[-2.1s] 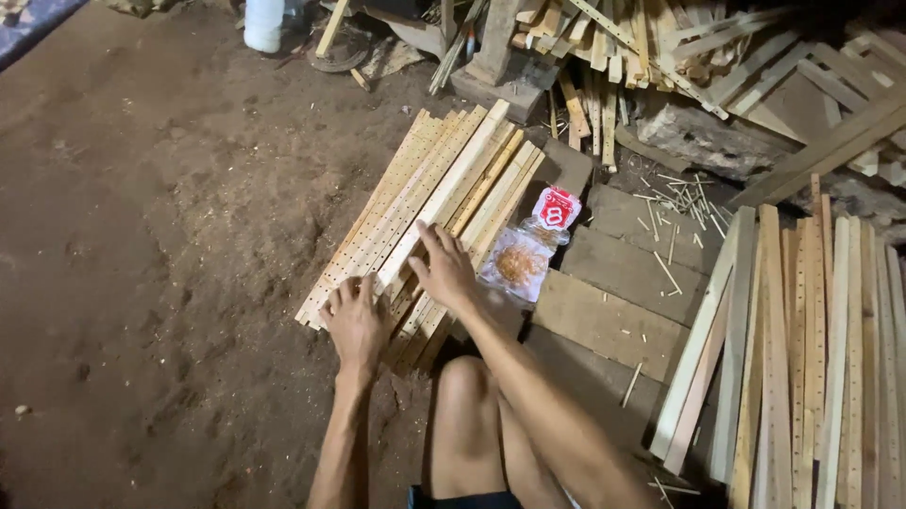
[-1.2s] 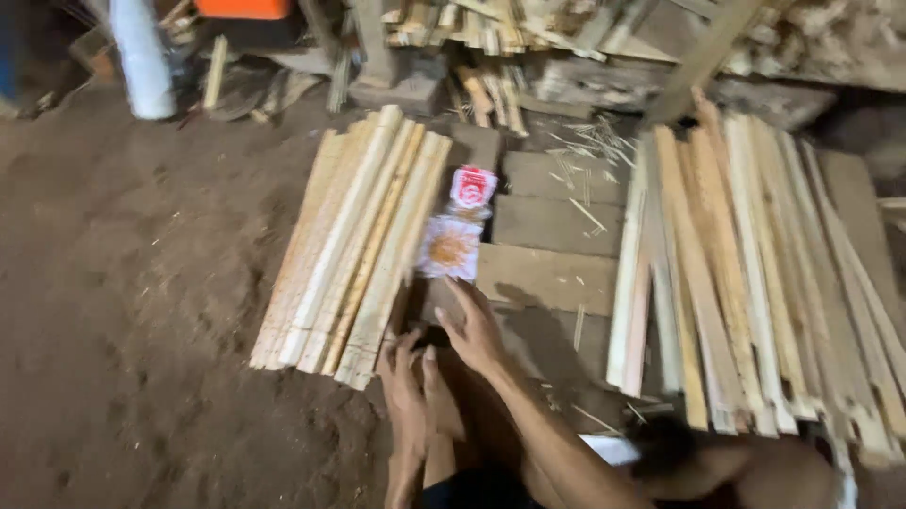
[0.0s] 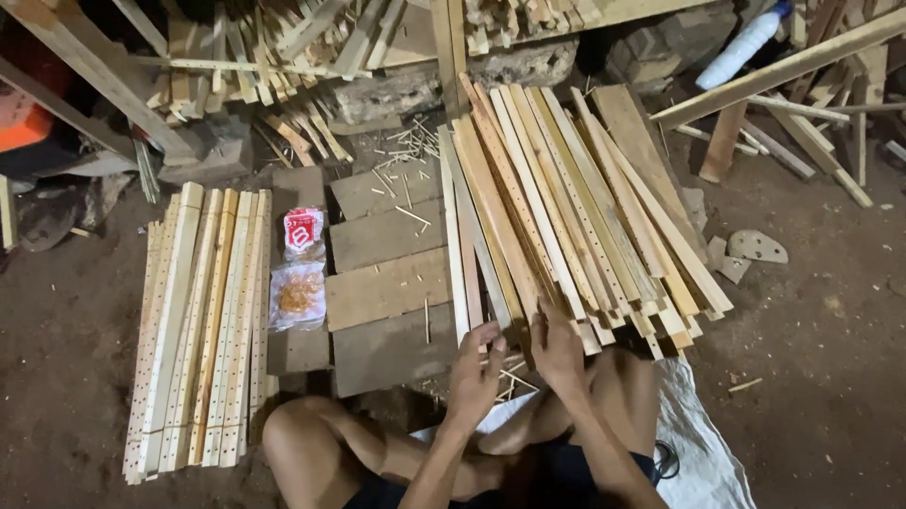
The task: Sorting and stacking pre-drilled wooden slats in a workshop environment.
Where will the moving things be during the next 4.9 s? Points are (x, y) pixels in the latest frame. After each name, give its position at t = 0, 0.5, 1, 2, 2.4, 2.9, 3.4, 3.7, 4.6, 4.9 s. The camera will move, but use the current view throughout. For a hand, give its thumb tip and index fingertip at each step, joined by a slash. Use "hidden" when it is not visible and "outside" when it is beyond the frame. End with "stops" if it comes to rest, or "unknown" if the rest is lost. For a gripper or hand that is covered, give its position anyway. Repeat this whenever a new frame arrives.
bundle of drilled wooden slats: (503, 219) (441, 262) (467, 306) (486, 288) (499, 299) (491, 294) (480, 291) (454, 276) (519, 344) (523, 351)
left hand: (501, 344)/(497, 327) (459, 323)/(443, 312) (472, 327)/(492, 346) (492, 331)/(503, 327) (501, 331)/(511, 327) (497, 334)/(507, 328) (484, 328)/(474, 313) (469, 320)/(478, 314) (429, 479)/(432, 450) (427, 477)/(431, 446)
right hand: (537, 321)/(543, 302) (473, 426)/(485, 395) (522, 368)/(524, 344) (593, 307)/(622, 283) (586, 298)/(593, 277) (604, 298)/(609, 277) (521, 392)/(527, 357) (486, 407)/(490, 370) (576, 287)/(611, 214) (590, 290)/(617, 232)

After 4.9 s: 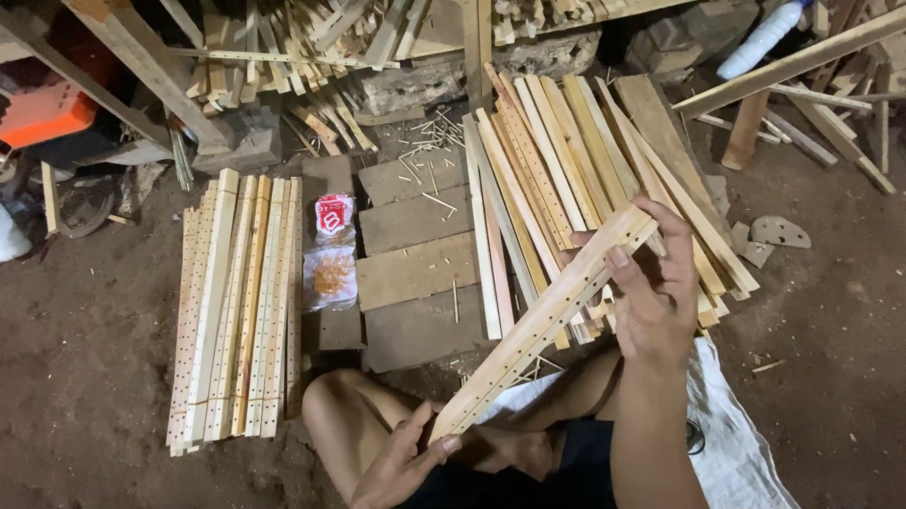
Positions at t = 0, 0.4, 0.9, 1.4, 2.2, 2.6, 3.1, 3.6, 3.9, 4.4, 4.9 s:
bundle of drilled wooden slats: (546, 320) (538, 329) (523, 341) (468, 396) (386, 423) (363, 406) (353, 390) (344, 377) (335, 361) (360, 377) (417, 386)
rubber band: hidden hidden hidden hidden hidden hidden hidden hidden (325, 253) (404, 358) (445, 366)
left hand: (453, 442)/(455, 415) (452, 445)/(460, 423) (439, 455)/(455, 436) (432, 441)/(446, 396) (429, 413)/(403, 399) (399, 415)/(379, 407) (356, 390)/(360, 395) (345, 381)/(348, 385) (337, 361)/(342, 361) (367, 369)/(372, 371) (430, 384)/(424, 361)
right hand: (612, 254)/(638, 200) (593, 266)/(624, 213) (619, 284)/(615, 196) (532, 315)/(509, 278) (422, 338)/(430, 291) (398, 328)/(394, 309) (353, 283)/(349, 281) (341, 259)/(332, 255) (331, 250)/(325, 249) (415, 362)/(426, 343) (460, 365)/(441, 351)

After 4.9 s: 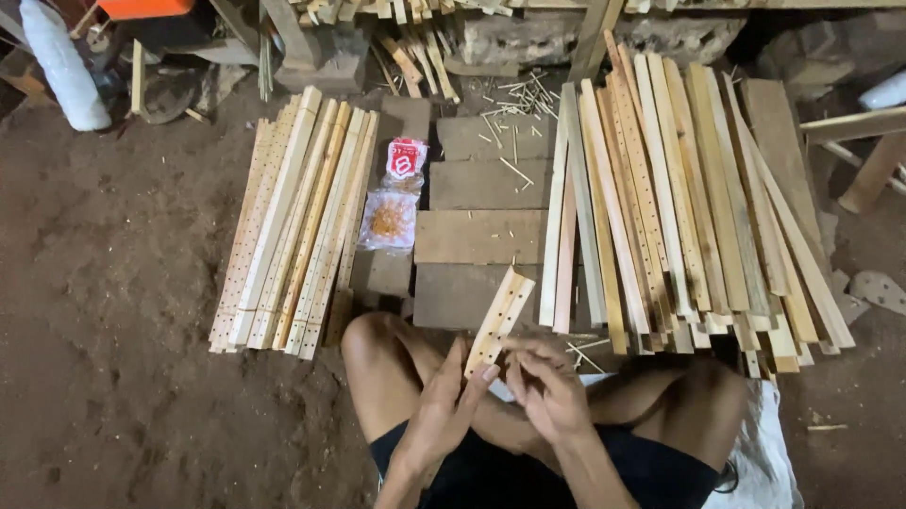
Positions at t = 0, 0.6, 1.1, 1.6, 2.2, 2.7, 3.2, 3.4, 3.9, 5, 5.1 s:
bundle of drilled wooden slats: (474, 368) (481, 382) (470, 375) (484, 417) (487, 418) (485, 403) (234, 386) (255, 387) (273, 396) (483, 397) (483, 397)
rubber band: (507, 353) (524, 327) (503, 290) (519, 373) (522, 362) (512, 345) hidden hidden hidden hidden hidden
left hand: (489, 370)/(484, 343) (494, 387)/(478, 381) (483, 373)/(472, 372) (516, 415)/(482, 396) (524, 419)/(495, 399) (510, 403)/(490, 389) (96, 415)/(129, 343) (85, 429)/(136, 386) (86, 444)/(130, 387) (494, 411)/(470, 371) (497, 408)/(488, 366)
right hand: (522, 356)/(505, 338) (536, 367)/(520, 312) (577, 393)/(574, 393) (570, 361)/(604, 386) (523, 381)/(516, 345) (522, 366)/(510, 329) (476, 443)/(460, 406) (490, 427)/(491, 389) (525, 421)/(523, 392) (493, 391)/(489, 356) (493, 389)/(487, 360)

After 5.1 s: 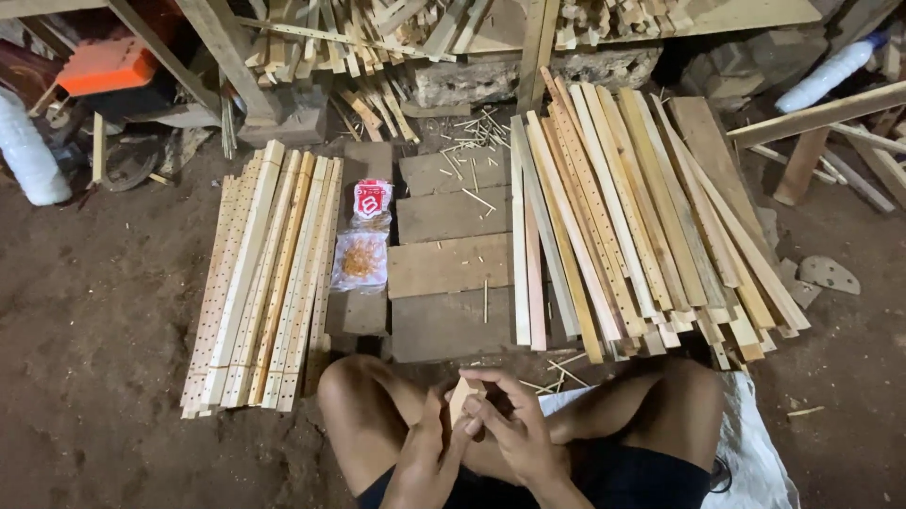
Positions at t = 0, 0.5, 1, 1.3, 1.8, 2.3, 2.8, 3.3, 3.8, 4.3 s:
bundle of drilled wooden slats: (460, 413) (451, 398) (444, 383) (425, 386) (388, 380) (380, 375) (419, 371) (459, 377) (464, 388) (500, 417)
rubber band: hidden hidden hidden hidden hidden (376, 235) (446, 336) (487, 378) (497, 376) (503, 414)
left hand: (474, 422)/(463, 382) (458, 406)/(459, 409) (449, 391)/(450, 391) (426, 386)/(434, 391) (389, 381)/(396, 378) (381, 375)/(389, 378) (421, 373)/(395, 340) (462, 385)/(465, 377) (471, 403)/(456, 372) (495, 427)/(478, 391)
right hand: (469, 404)/(462, 377) (462, 378)/(460, 345) (451, 360)/(446, 348) (432, 324)/(423, 312) (387, 257)/(378, 248) (374, 236)/(379, 237) (443, 349)/(439, 340) (508, 380)/(491, 372) (515, 379)/(512, 354) (512, 448)/(501, 388)

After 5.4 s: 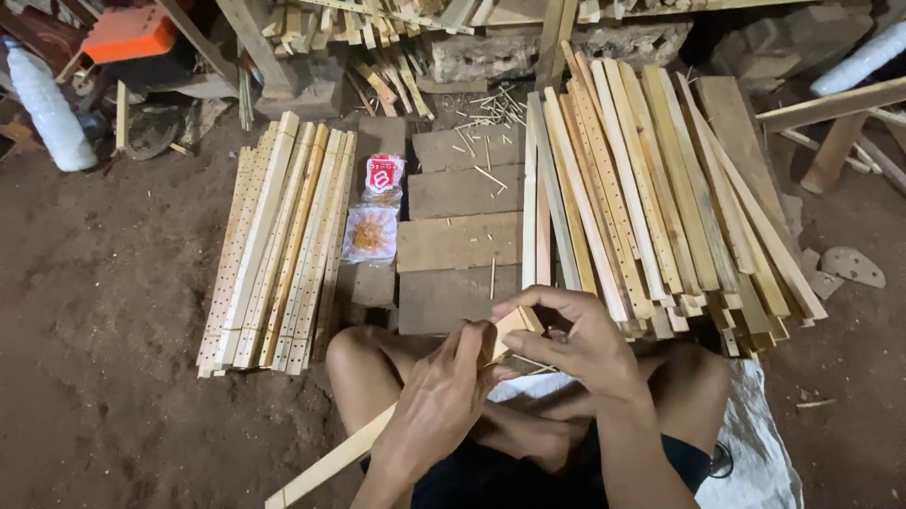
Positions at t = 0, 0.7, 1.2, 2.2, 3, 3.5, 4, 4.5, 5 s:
bundle of drilled wooden slats: (418, 403) (478, 351) (473, 352) (372, 264) (279, 222) (285, 244) stops
bundle of drilled wooden slats: (586, 209) (586, 209) (586, 209) (586, 209) (586, 209) (586, 209) (586, 209) (586, 209) (577, 189)
rubber band: (524, 320) (506, 301) (498, 302) hidden hidden hidden hidden hidden hidden
left hand: (505, 367)/(480, 341) (487, 358)/(478, 355) (482, 355)/(475, 354) (339, 394)/(326, 372) (283, 287)/(269, 263) (288, 287)/(265, 263) (424, 326)/(414, 292) (562, 320)/(566, 292) (615, 284)/(600, 289)
right hand: (507, 345)/(497, 315) (500, 318)/(492, 300) (501, 311)/(489, 299) (390, 194)/(389, 190) (277, 251)/(277, 218) (276, 256)/(280, 221) (435, 291)/(441, 262) (585, 297)/(598, 272) (601, 309)/(610, 290)

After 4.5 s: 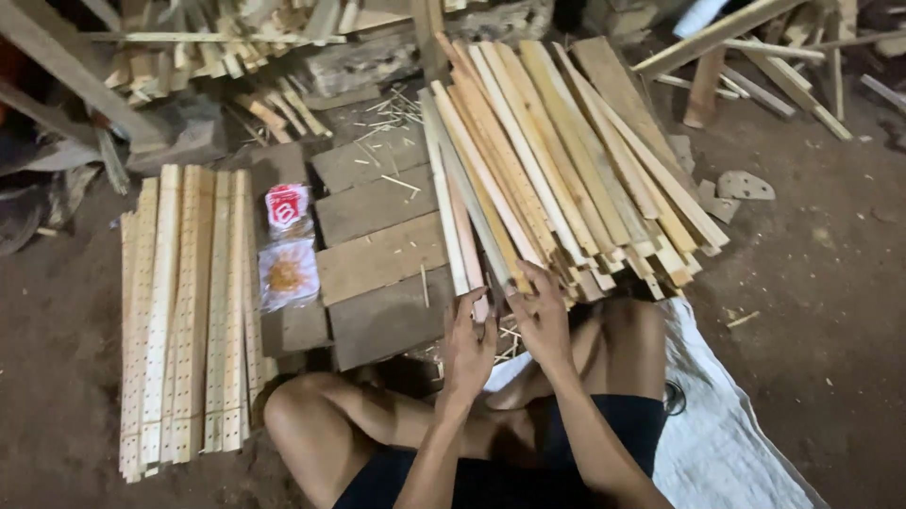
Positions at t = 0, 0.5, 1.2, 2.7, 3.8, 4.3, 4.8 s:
bundle of drilled wooden slats: (486, 181) (490, 179) (455, 216) (446, 241) (460, 237) (455, 231) (433, 198)
left hand: (490, 317)/(488, 289) (534, 269)/(525, 275) (494, 275)/(487, 274) (455, 291)/(482, 292) (473, 285)/(496, 283) (471, 275)/(493, 274) (470, 300)/(490, 287)
right hand: (506, 289)/(515, 262) (530, 295)/(535, 274) (511, 346)/(517, 316) (536, 274)/(542, 257) (510, 214)/(524, 205) (518, 267)/(526, 255) (488, 364)/(492, 334)

